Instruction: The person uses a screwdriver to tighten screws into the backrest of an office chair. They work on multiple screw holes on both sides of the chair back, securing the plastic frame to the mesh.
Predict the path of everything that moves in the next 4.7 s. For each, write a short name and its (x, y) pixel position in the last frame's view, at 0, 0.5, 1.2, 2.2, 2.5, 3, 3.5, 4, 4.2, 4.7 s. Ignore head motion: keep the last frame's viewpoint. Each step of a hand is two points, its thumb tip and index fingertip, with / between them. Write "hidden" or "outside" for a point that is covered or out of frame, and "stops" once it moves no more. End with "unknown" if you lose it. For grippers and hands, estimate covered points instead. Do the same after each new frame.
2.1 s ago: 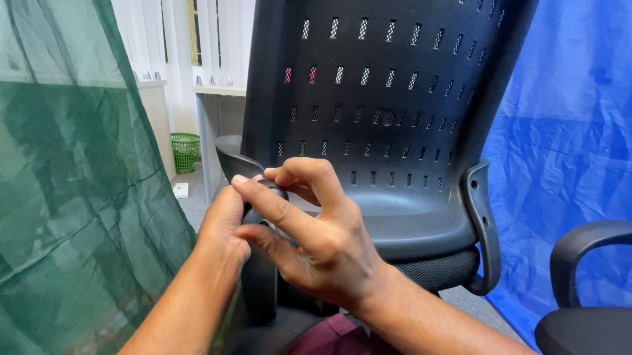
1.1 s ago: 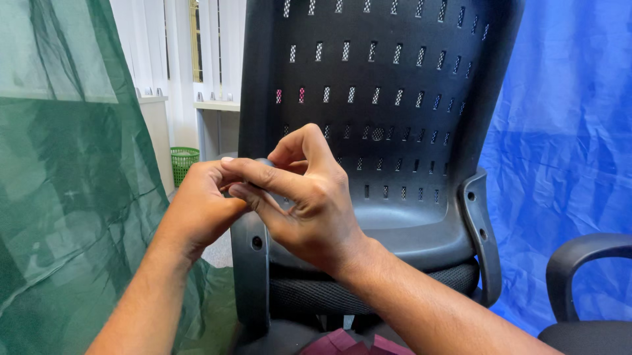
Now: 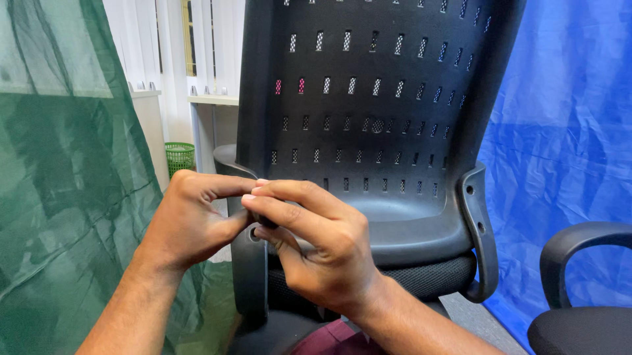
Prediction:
black-handled screwdriver: (265, 216) (274, 207) (261, 177) (242, 172) (237, 174) (242, 179) (240, 198) (239, 216) stops
left hand: (254, 204)/(266, 184) (273, 217)/(278, 180) (254, 184)/(251, 157) (240, 186)/(242, 166) (240, 188)/(248, 173) (262, 189)/(248, 163) (226, 206)/(246, 186) (241, 217)/(237, 183) (243, 216)/(246, 196) (260, 211)/(243, 187)
right hand: (260, 230)/(250, 199) (261, 217)/(255, 184) (235, 187)/(237, 144) (213, 188)/(202, 156) (236, 190)/(206, 153) (219, 193)/(219, 154) (251, 233)/(216, 207) (244, 239)/(203, 220) (244, 247)/(190, 219) (242, 242)/(203, 218)

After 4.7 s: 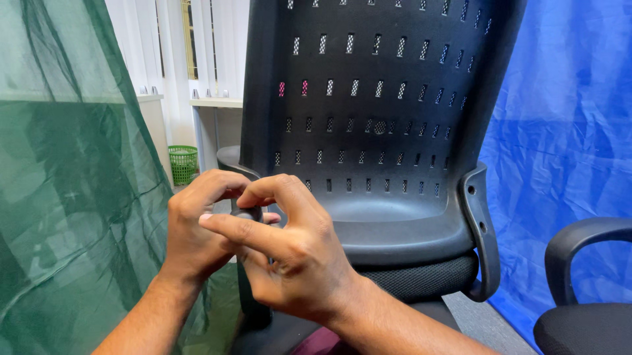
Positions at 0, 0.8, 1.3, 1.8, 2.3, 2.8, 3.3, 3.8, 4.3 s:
black-handled screwdriver: (247, 212) (258, 202) (252, 206) (256, 200) (259, 195) (259, 192) (259, 189) (265, 182) (257, 193)
left hand: (267, 212)/(250, 188) (261, 198)/(269, 172) (264, 205)/(250, 195) (250, 207)/(264, 191) (280, 196)/(248, 187) (260, 186)/(267, 171) (265, 190)/(263, 169) (265, 185)/(260, 162) (256, 206)/(258, 186)
right hand: (250, 242)/(213, 218) (249, 210)/(232, 181) (235, 237)/(219, 206) (260, 234)/(220, 205) (263, 220)/(227, 200) (267, 205)/(234, 170) (260, 194)/(239, 166) (254, 189)/(250, 155) (259, 212)/(226, 204)

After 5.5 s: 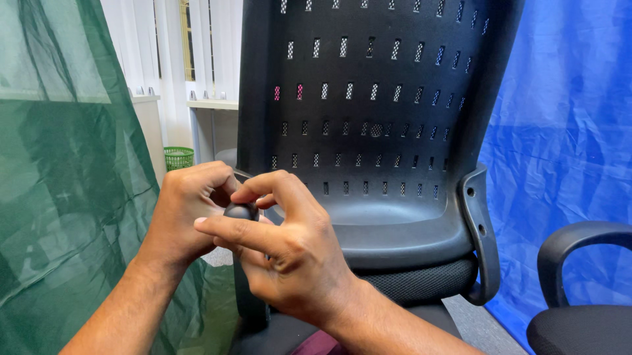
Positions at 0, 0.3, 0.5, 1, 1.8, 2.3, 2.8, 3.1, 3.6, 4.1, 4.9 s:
black-handled screwdriver: (241, 213) (237, 212) (234, 211) (242, 208) (248, 209) (250, 220) (216, 256) (208, 290) (212, 299) (223, 304) (227, 307)
left hand: (247, 205)/(228, 201) (233, 206)/(249, 186) (239, 211)/(242, 190) (244, 221)/(258, 198) (239, 222)/(256, 197) (238, 225)/(244, 203) (238, 233)/(251, 212) (216, 273)/(238, 262) (227, 284)/(248, 272) (235, 288)/(268, 275) (229, 294)/(255, 284)
right hand: (234, 239)/(201, 220) (248, 235)/(200, 212) (232, 246)/(196, 217) (240, 238)/(208, 219) (254, 235)/(214, 214) (233, 252)/(206, 221) (230, 268)/(188, 241) (181, 329)/(153, 318) (181, 336)/(173, 317) (190, 351)/(192, 335) outside/(205, 352)

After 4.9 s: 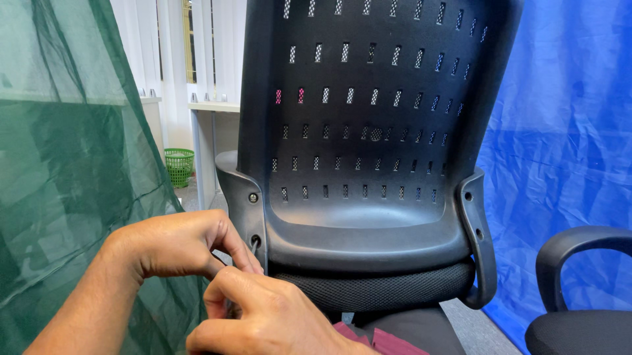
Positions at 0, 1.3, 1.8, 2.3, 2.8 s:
black-handled screwdriver: (230, 308) (211, 304) (234, 331) (254, 316) (261, 316)
left hand: (232, 295)/(257, 286) (227, 280)/(259, 262) (230, 295)/(264, 276) (245, 295)/(272, 272) (247, 291)/(278, 269)
right hand: outside/(208, 351) (189, 339)/(178, 321) (221, 340)/(224, 329) (242, 311)/(245, 308) (246, 292)/(241, 306)

